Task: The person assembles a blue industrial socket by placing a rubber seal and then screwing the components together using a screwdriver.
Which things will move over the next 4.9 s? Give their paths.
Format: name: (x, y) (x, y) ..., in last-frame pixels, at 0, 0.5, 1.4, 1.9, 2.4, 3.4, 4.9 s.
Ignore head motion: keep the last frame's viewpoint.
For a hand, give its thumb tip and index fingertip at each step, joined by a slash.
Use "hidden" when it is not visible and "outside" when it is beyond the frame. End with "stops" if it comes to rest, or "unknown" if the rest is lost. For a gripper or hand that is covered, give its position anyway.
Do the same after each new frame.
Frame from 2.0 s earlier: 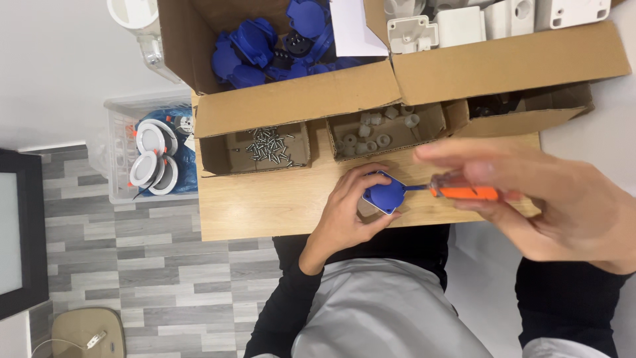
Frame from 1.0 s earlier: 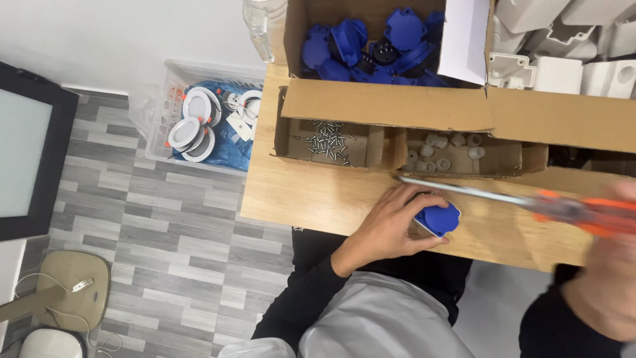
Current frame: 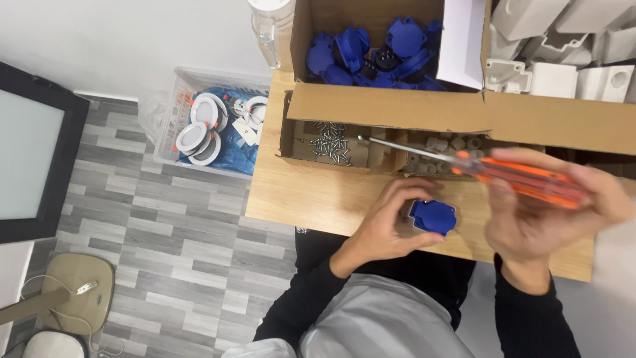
blue and white industrial socket: (432, 217) (434, 217) (434, 217) (434, 217) (433, 224) (433, 227) (433, 240)
orange-handled screwdriver: (471, 164) (549, 227) (553, 241) (592, 257) (575, 254) (546, 231) (562, 298)
small silver screw: (360, 137) (383, 188) (399, 204) (440, 235) (458, 236) (470, 235) (490, 316)
left hand: (440, 242)/(430, 199) (388, 201)/(379, 178) (397, 204)/(400, 196) (441, 240)/(444, 224) (429, 239)/(446, 206) (438, 249)/(445, 210) (442, 264)/(448, 220)
right hand: (506, 177)/(567, 172) (619, 253)/(606, 230) (623, 264)/(608, 249) outside (616, 263)/(590, 237) (546, 252)/(630, 189) (579, 297)/(622, 255)

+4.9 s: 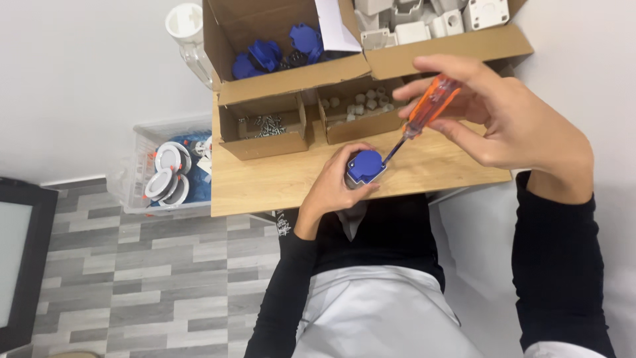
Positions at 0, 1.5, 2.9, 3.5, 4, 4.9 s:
orange-handled screwdriver: (416, 124) (406, 137) (407, 123) (413, 119) (413, 119) (380, 135)
small silver screw: (384, 164) (387, 184) (394, 167) (394, 149) (385, 135) hidden
left hand: (380, 186)/(372, 150) (380, 190)/(371, 154) (380, 187)/(372, 149) (383, 181)/(372, 146) (382, 176)/(371, 144) (374, 172)/(367, 138)
right hand: (434, 126)/(416, 64) (378, 128)/(395, 90) (392, 124)/(392, 80) (421, 124)/(403, 71) (390, 122)/(419, 88) (414, 156)/(390, 124)

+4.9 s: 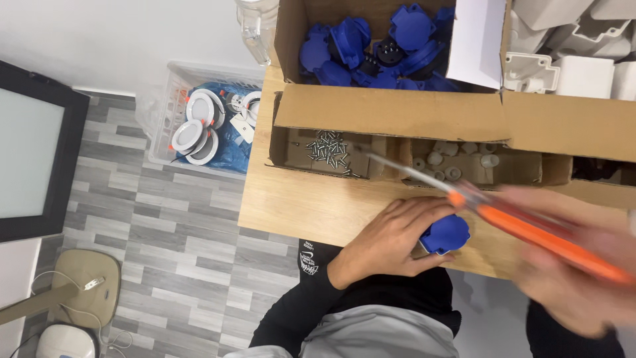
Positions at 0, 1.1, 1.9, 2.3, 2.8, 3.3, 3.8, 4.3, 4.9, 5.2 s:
blue and white industrial socket: (444, 234) (451, 238) (453, 242) (453, 242) (453, 242) (453, 242) (448, 241) (439, 248) stops
orange-handled screwdriver: (469, 199) (462, 182) (593, 216) (607, 247) (605, 248) (614, 253) (630, 303) (610, 302) (565, 294) (572, 299)
small silver screw: hidden (364, 158) (399, 175) (415, 208) (419, 211) (430, 228) (467, 274) (486, 277) stops
left hand: (451, 261)/(456, 210) (455, 268)/(451, 212) (384, 218)/(379, 203) (421, 217)/(419, 201) (417, 216)/(418, 211) (422, 227)/(428, 226) (445, 270)/(475, 243) (456, 278)/(456, 240) (458, 283)/(457, 240) (458, 283)/(456, 240)
right hand: (508, 250)/(489, 191) (500, 204)/(539, 193) outside outside outside outside outside outside (568, 321)/(593, 268) (515, 298)/outside

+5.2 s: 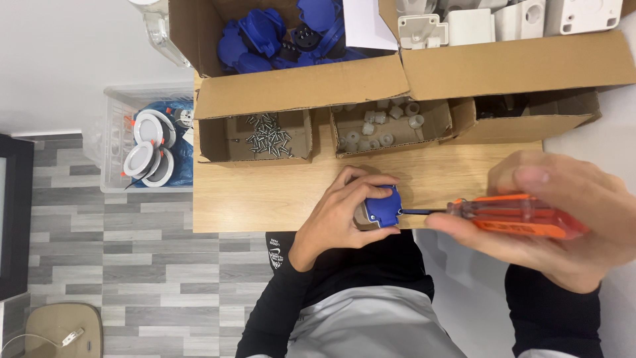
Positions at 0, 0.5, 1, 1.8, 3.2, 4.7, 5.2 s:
orange-handled screwdriver: (468, 213) (472, 225) (471, 225) (468, 219) (470, 234) (469, 230) (460, 244)
small silver screw: (399, 212) (399, 211) (398, 212) (399, 211) (414, 214) (413, 215) (409, 218)
right hand: (434, 229)/(516, 157) (506, 237)/(465, 207) (436, 252)/(542, 229) (498, 241)/(448, 224) (493, 258)/(507, 227) (414, 245)/(494, 206) (466, 253)/(475, 238)

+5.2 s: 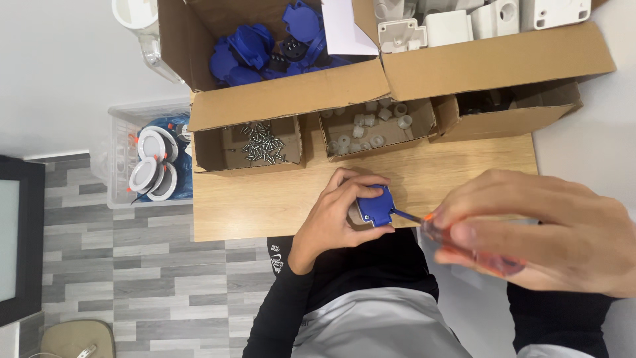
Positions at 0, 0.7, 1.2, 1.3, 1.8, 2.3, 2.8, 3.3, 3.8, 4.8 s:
blue and white industrial socket: (374, 206) (374, 206) (373, 205) (374, 205) (374, 206) (380, 209) (389, 215) (384, 209) (384, 204) (374, 208)
orange-handled screwdriver: (441, 233) (443, 236) (422, 217) (420, 220) (513, 221) (446, 197) (433, 215) (437, 219) (433, 218) (427, 220)
left hand: (395, 233)/(379, 195) (395, 233)/(379, 196) (395, 228)/(379, 194) (395, 227)/(379, 194) (400, 235)/(373, 179) (393, 236)/(382, 185) (372, 232)/(389, 189) (382, 233)/(379, 181) (384, 252)/(374, 173) (374, 230)/(367, 182)
right hand: (450, 243)/(452, 225) (484, 251)/(459, 252) (410, 232)/(443, 199) (407, 234)/(431, 204) (522, 197)/(561, 123) (429, 195)/(416, 171) (411, 224)/(396, 183) (406, 239)/(406, 173) (398, 230)/(398, 181) (389, 244)/(395, 174)

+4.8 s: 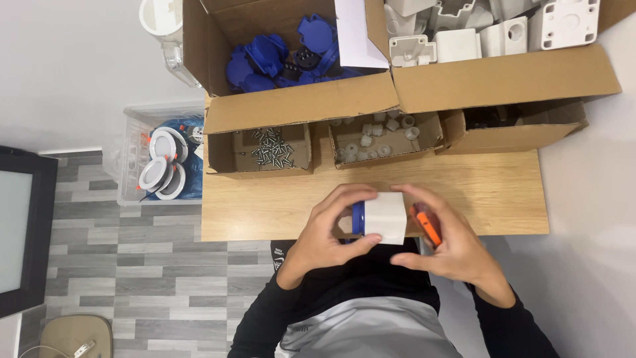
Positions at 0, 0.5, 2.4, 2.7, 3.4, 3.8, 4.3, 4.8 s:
blue and white industrial socket: (380, 218) (382, 215) (357, 216) (358, 218) (351, 225) (313, 228) (195, 223) (197, 173)
orange-handled screwdriver: (431, 233) (431, 232) hidden hidden (526, 304) (425, 208) (424, 198) (422, 195)
left hand: (379, 240)/(374, 192) (382, 252)/(371, 180) (361, 237)/(363, 192) (362, 239)/(365, 193) (359, 251)/(352, 202) (318, 251)/(300, 199) (202, 245)/(177, 204) (213, 175)/(194, 165)
right hand: (393, 254)/(401, 186) (398, 238)/(400, 191) unknown

